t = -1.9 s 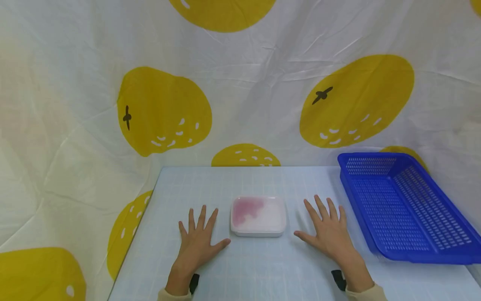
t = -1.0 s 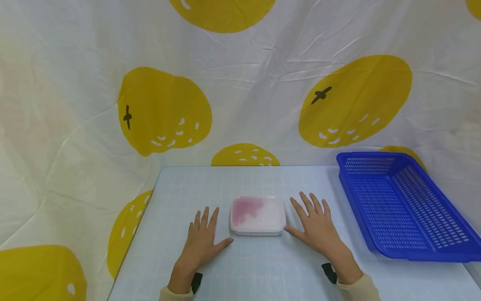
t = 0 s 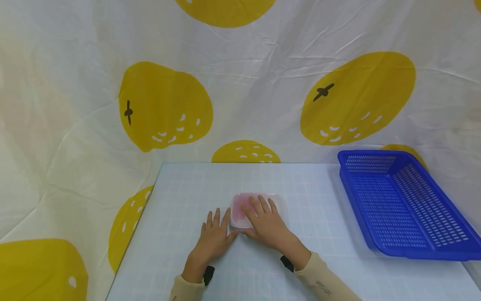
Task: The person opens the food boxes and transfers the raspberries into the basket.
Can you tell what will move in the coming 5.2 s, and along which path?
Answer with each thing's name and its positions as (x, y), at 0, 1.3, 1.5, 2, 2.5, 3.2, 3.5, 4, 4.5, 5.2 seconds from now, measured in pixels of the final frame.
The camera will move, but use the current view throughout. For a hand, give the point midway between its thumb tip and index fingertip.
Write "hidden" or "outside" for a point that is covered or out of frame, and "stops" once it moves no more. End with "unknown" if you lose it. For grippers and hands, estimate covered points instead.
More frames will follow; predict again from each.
translucent plastic lid: (259, 210) (258, 210) (258, 210) (258, 210) (258, 207) (260, 198) (269, 194) (289, 186) (295, 187) (293, 187)
right hand: (242, 221) (242, 221) (242, 221) (242, 219) (243, 215) (250, 200) (265, 187) (303, 167) (309, 170) (312, 169)

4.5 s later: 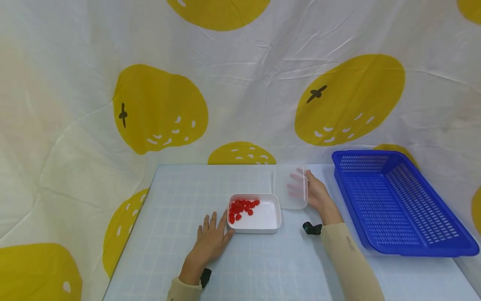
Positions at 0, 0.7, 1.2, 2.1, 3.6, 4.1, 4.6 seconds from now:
right hand: (304, 170) (307, 169) (310, 169) (289, 182) (248, 206) (249, 211) (250, 212)

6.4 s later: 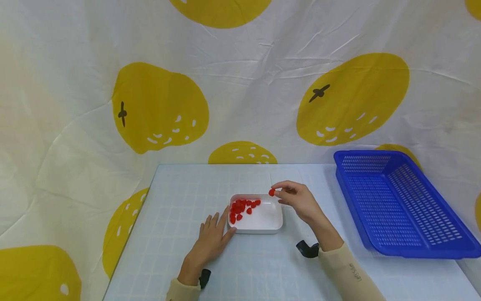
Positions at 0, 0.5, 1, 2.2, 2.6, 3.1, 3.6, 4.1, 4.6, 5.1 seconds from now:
red raspberry: (272, 192) (303, 182) (345, 168) hidden hidden hidden hidden hidden hidden hidden
right hand: (273, 191) (307, 181) (349, 167) (357, 175) (354, 164) (314, 170) (279, 177) (254, 191) (246, 201) (248, 211)

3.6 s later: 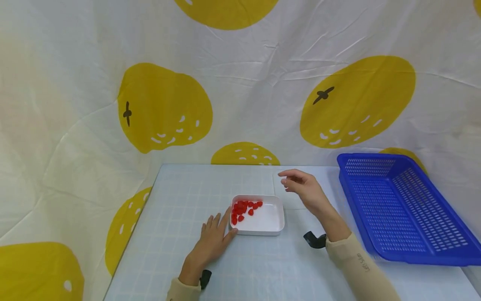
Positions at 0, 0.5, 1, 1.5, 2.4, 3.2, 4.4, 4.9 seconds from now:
red raspberry: (251, 212) (251, 212) (251, 212) (251, 212) (250, 211) (256, 203) (315, 185) (355, 171)
right hand: (281, 179) (256, 192) (248, 202) (249, 212) (248, 212) (256, 204) (317, 185) (357, 172)

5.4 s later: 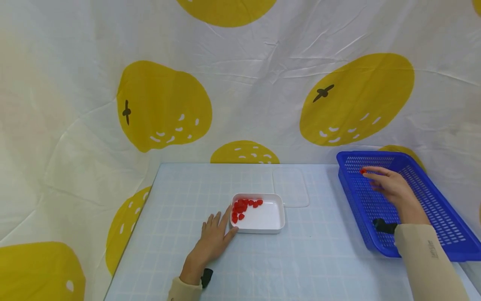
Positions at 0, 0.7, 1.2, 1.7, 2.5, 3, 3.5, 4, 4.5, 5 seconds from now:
right hand: (364, 172) (361, 171) (339, 162) (304, 172) (257, 186) (244, 198) (240, 203) stops

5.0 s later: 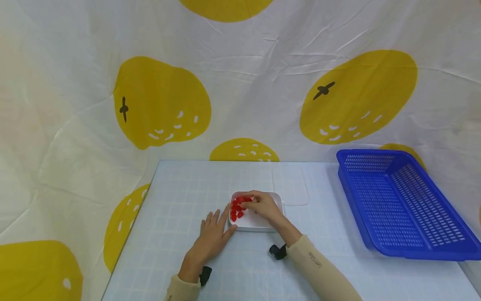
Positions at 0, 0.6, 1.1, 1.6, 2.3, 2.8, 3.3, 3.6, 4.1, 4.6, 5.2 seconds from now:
red raspberry: (240, 201) (254, 195) (273, 188) (296, 183) (350, 164) (366, 168) (365, 175) (373, 187) stops
right hand: (240, 201) (254, 196) (273, 190) (297, 184) (351, 166) (367, 169) (369, 174) (370, 164) (346, 153) (300, 167) (259, 186)

